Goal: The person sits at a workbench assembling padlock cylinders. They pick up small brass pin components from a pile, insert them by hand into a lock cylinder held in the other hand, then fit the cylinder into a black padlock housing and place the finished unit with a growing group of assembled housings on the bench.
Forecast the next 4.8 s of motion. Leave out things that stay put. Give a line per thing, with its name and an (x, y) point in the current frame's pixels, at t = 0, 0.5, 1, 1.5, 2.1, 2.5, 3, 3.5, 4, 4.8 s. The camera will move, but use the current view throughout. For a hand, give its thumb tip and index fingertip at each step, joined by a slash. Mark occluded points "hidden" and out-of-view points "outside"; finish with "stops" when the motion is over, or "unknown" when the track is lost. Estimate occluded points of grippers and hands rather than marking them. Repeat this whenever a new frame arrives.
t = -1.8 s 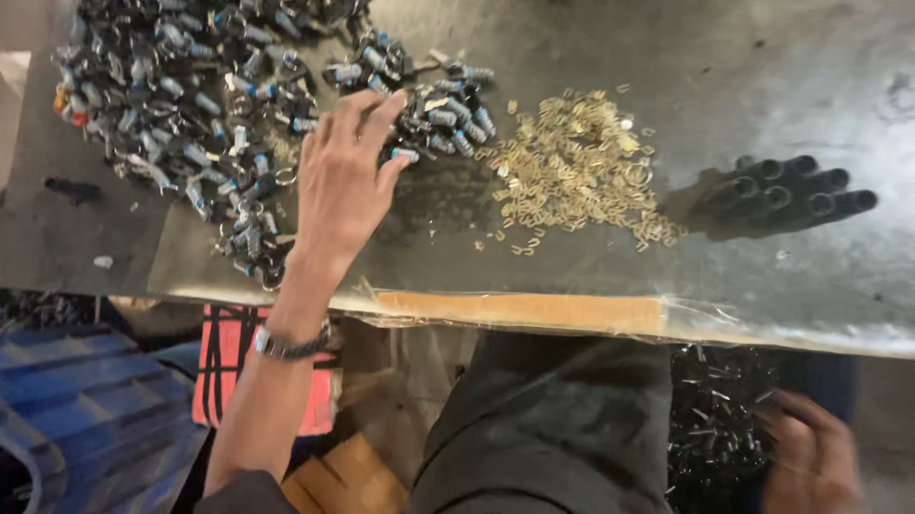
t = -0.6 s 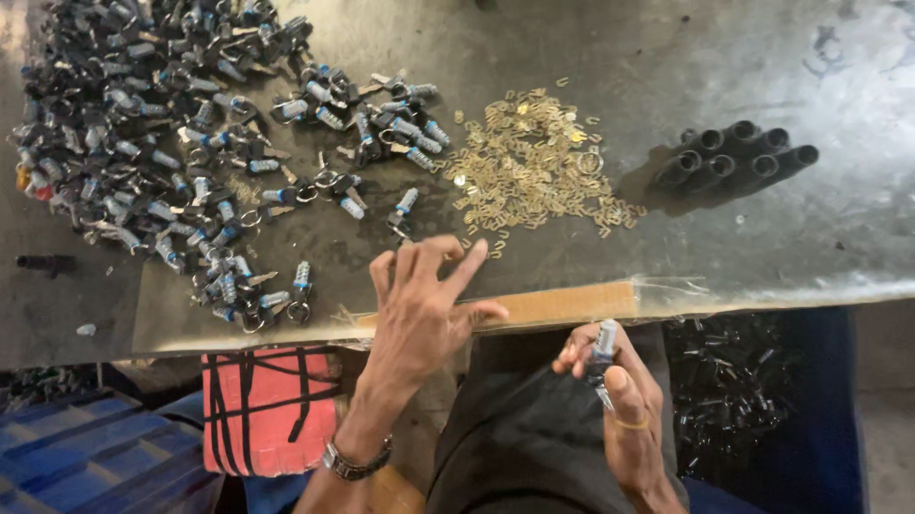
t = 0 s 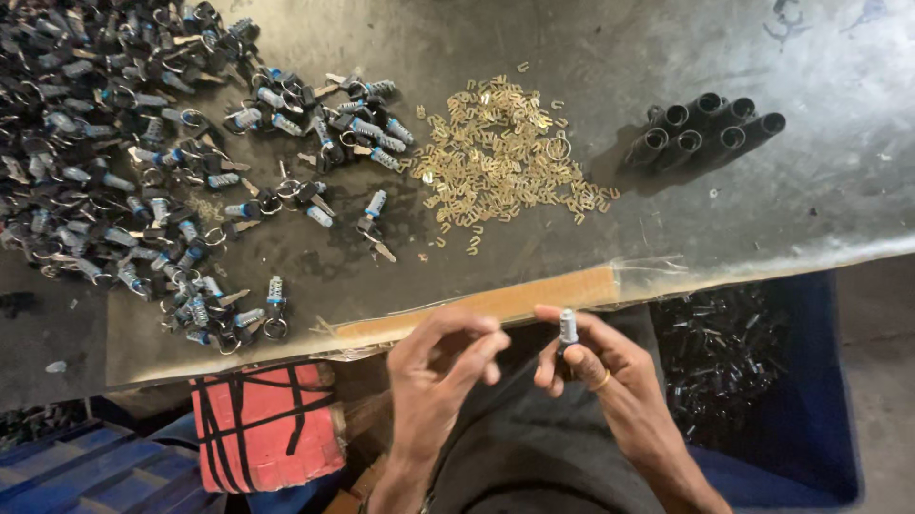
lock cylinder with keys: (568, 330) (584, 334) (579, 343) (577, 343) (516, 342) (500, 320) (545, 347) (578, 368) (587, 390) hidden
lock cylinder with keys: (373, 208) (373, 208) (373, 208) (373, 208) (373, 208) (373, 208) (373, 208) (373, 208) (373, 208) (488, 281)
black tubular lock housing: (681, 150) (681, 150) (681, 150) (681, 150) (681, 150) (732, 232) (646, 369) (610, 378) (623, 393) hidden
small brass U-shaped clip: hidden (557, 326) (566, 338) (571, 339) hidden hidden hidden hidden hidden hidden
left hand: (491, 340)/(490, 329) (550, 335)/(547, 324) (554, 346)/(549, 329) (560, 352)/(559, 337) (512, 349)/(518, 338) (500, 324)/(510, 312) (519, 346)/(537, 381) (560, 374)/(550, 406) (570, 405)/(557, 400) (377, 264)/(385, 248)
right hand: (569, 351)/(543, 319) (603, 336)/(562, 340) (579, 362)/(586, 352) (572, 367)/(583, 352) (666, 187)/(722, 145) (733, 242)/(754, 224) (688, 353)/(654, 346) (641, 354)/(634, 353) (614, 365)/(622, 370) (580, 381)/(549, 375)

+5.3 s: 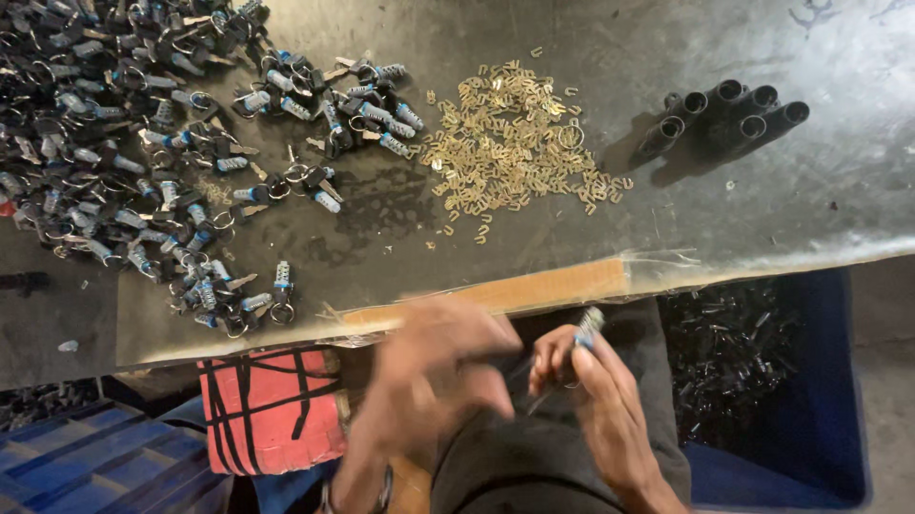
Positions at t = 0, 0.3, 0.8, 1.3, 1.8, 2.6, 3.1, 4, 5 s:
lock cylinder with keys: (586, 333) (597, 347) (608, 343) (595, 359) (615, 348) (613, 355) (609, 354) (543, 361) (573, 374)
black tubular lock housing: (783, 120) (783, 120) (783, 120) (783, 120) (783, 120) (783, 120) (783, 120) (783, 120) (647, 390)
small brass U-shaped clip: hidden hidden hidden hidden (592, 347) (611, 348) (608, 350) hidden hidden
left hand: (513, 409)/(510, 350) (484, 328)/(449, 258) (474, 335)/(441, 282) (518, 360)/(514, 349) (581, 351)/(576, 326) (601, 355)/(601, 342) (599, 361)/(599, 348) (541, 367)/(548, 361) (547, 371)/(565, 415)
right hand: (582, 356)/(556, 360) (599, 365)/(568, 352) (604, 356)/(581, 337) (599, 375)/(582, 353) (613, 360)/(608, 347) (629, 366)/(616, 365) (622, 369)/(618, 369) (770, 155)/(823, 112) (688, 376)/(673, 371)

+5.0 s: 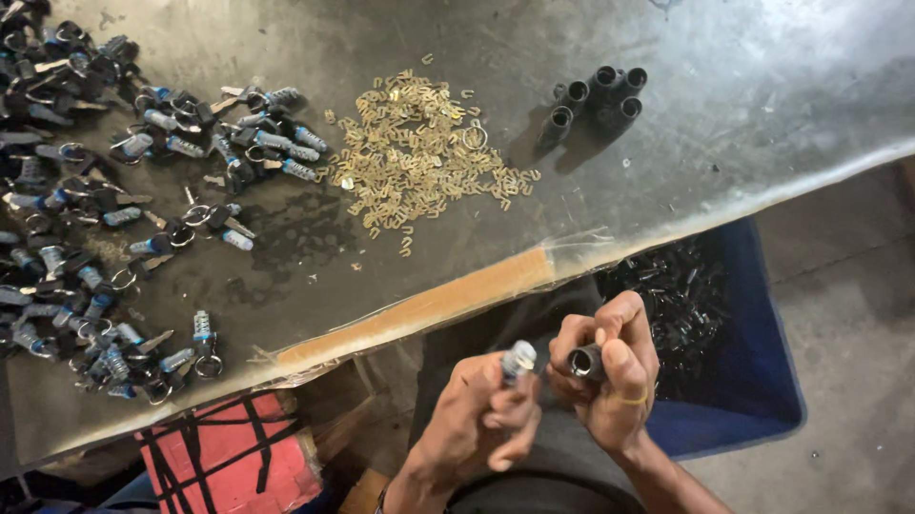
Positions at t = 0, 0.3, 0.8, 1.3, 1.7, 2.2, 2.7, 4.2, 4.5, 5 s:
lock cylinder with keys: (518, 360) (551, 364) (574, 379) hidden hidden hidden hidden hidden hidden hidden
lock cylinder with keys: (202, 328) (202, 328) (202, 328) (202, 328) (224, 326) (533, 316) (525, 320) (531, 330) (535, 347) (498, 351)
black tubular lock housing: (586, 361) (588, 361) (617, 377) (660, 374) hidden hidden hidden hidden hidden hidden
small brass U-shaped clip: hidden hidden hidden hidden hidden (406, 243) hidden (518, 324) hidden hidden
left hand: (490, 362)/(515, 402) (533, 374)/(521, 394) (543, 407)/(532, 395) (547, 403)/(526, 346) (227, 331)/(208, 333) (451, 310)/(401, 247) (455, 357)/(445, 342) (508, 332)/(503, 320) (520, 349)/(517, 317) (504, 360)/(511, 348)
right hand: (620, 340)/(609, 338) (605, 340)/(606, 341) (597, 357)/(609, 360) (680, 344)/(672, 348) (582, 348)/(579, 333) (527, 334)/(504, 337) (547, 330)/(513, 353) (546, 339)/(524, 364) (539, 356)/(533, 371) (635, 152)/(666, 140)

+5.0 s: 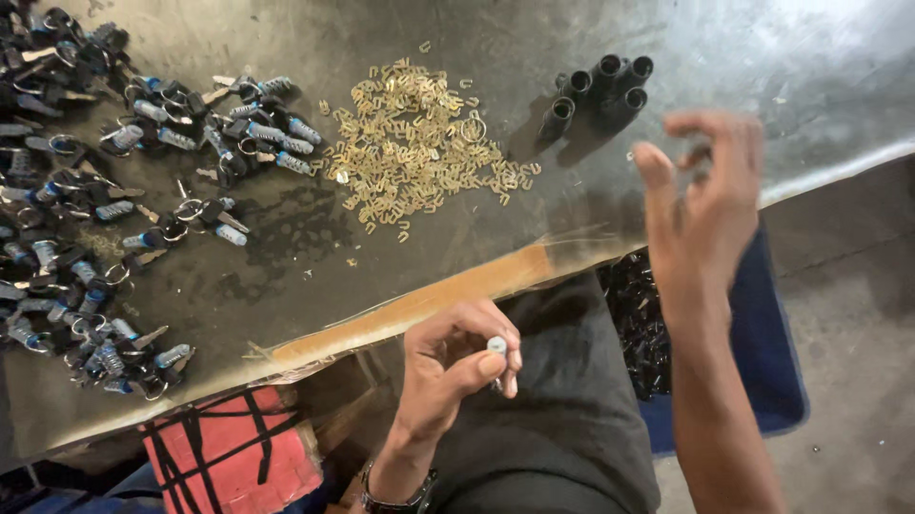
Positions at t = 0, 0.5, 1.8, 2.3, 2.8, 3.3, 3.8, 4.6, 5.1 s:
lock cylinder with keys: (496, 348) (492, 313) (556, 381) (557, 376) (602, 381) hidden hidden hidden hidden
lock cylinder with keys: hidden hidden hidden hidden hidden hidden hidden (408, 360) (541, 348)
black tubular lock housing: (626, 107) (647, 236) (598, 374) (584, 373) (631, 374) hidden hidden hidden hidden
bunch of lock cylinders with keys: (120, 357) (120, 357) (120, 357) (120, 357) (120, 357) (120, 357) (254, 251) (279, 242) (279, 242)
left hand: (501, 359)/(508, 346) (470, 322)/(509, 290) (547, 395)/(520, 397) (552, 392)/(535, 384) (583, 397)/(568, 387) (195, 373)/(86, 351) (293, 296)/(164, 216) (422, 368)/(401, 347) (448, 325)/(421, 285)
right hand: (638, 146)/(670, 134) (664, 254)/(654, 219) (601, 340)/(610, 358) (587, 337)/(586, 355) (623, 334)/(624, 358) (717, 280)/(724, 296) (628, 312)/(629, 301) (444, 385)/(457, 319) (525, 356)/(497, 345)

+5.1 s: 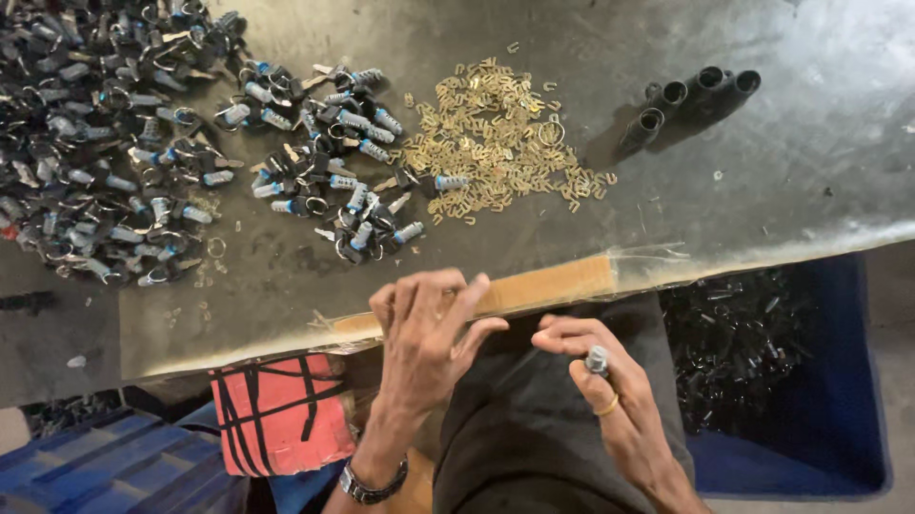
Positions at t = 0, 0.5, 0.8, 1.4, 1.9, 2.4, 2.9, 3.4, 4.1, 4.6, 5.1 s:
lock cylinder with keys: (596, 361) (595, 350) (581, 340) (579, 345) (581, 345) (576, 348) (528, 383) (538, 330) (574, 364) (581, 366) (592, 369)
black tubular lock housing: (735, 91) (735, 91) (735, 91) (735, 91) (735, 91) (735, 91) (735, 91) (857, 158) (654, 368) (624, 373) (636, 368)
left hand: (504, 325)/(483, 282) (545, 344)/(546, 330) (551, 343)/(549, 329) (560, 349)/(552, 331) (556, 349)/(548, 337) (561, 355)/(555, 341) (522, 390)/(532, 378) (516, 337)/(555, 318) (551, 370)/(562, 414) (563, 381)/(541, 391) (578, 388)/(550, 397)
right hand: (578, 367)/(550, 352) (614, 357)/(575, 371) (587, 362)/(561, 348) (580, 368)/(568, 349) (582, 367)/(569, 346) (579, 372)/(569, 351) (680, 297)/(674, 301) (814, 155)/(863, 137) (684, 377)/(666, 347) (647, 361)/(643, 353) (652, 362)/(651, 350)

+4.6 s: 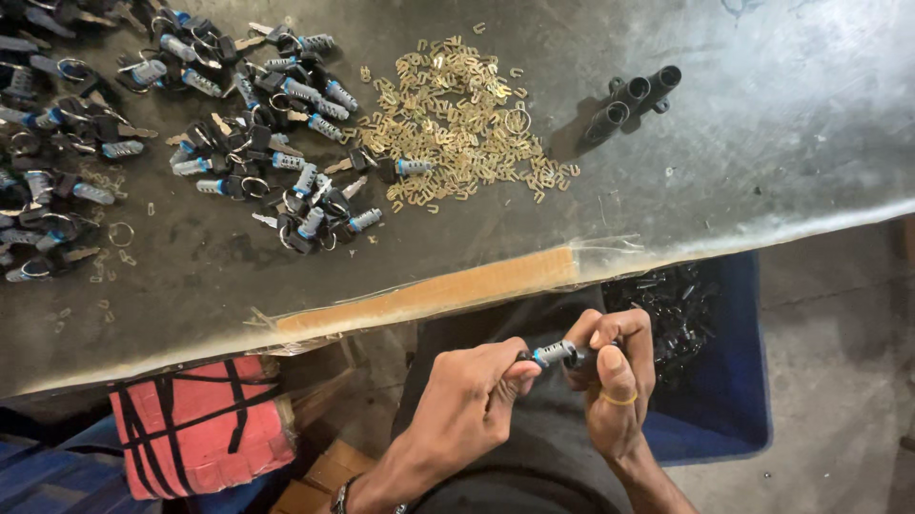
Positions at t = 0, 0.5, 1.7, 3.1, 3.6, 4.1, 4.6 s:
lock cylinder with keys: (365, 220) (365, 220) (358, 230) (531, 316) (563, 360) (565, 342) (549, 352)
left hand: (535, 369)/(513, 381) (548, 375)/(521, 386) (370, 233)/(360, 212) (486, 346)/(477, 337) (527, 366)/(529, 353) (550, 341)/(546, 330) (538, 358)/(533, 348)
right hand: (614, 346)/(604, 339) (617, 347)/(612, 336) (551, 372)/(559, 336) (543, 333)/(502, 324) (600, 364)/(549, 378) (592, 342)/(553, 365) (553, 371)/(559, 358)

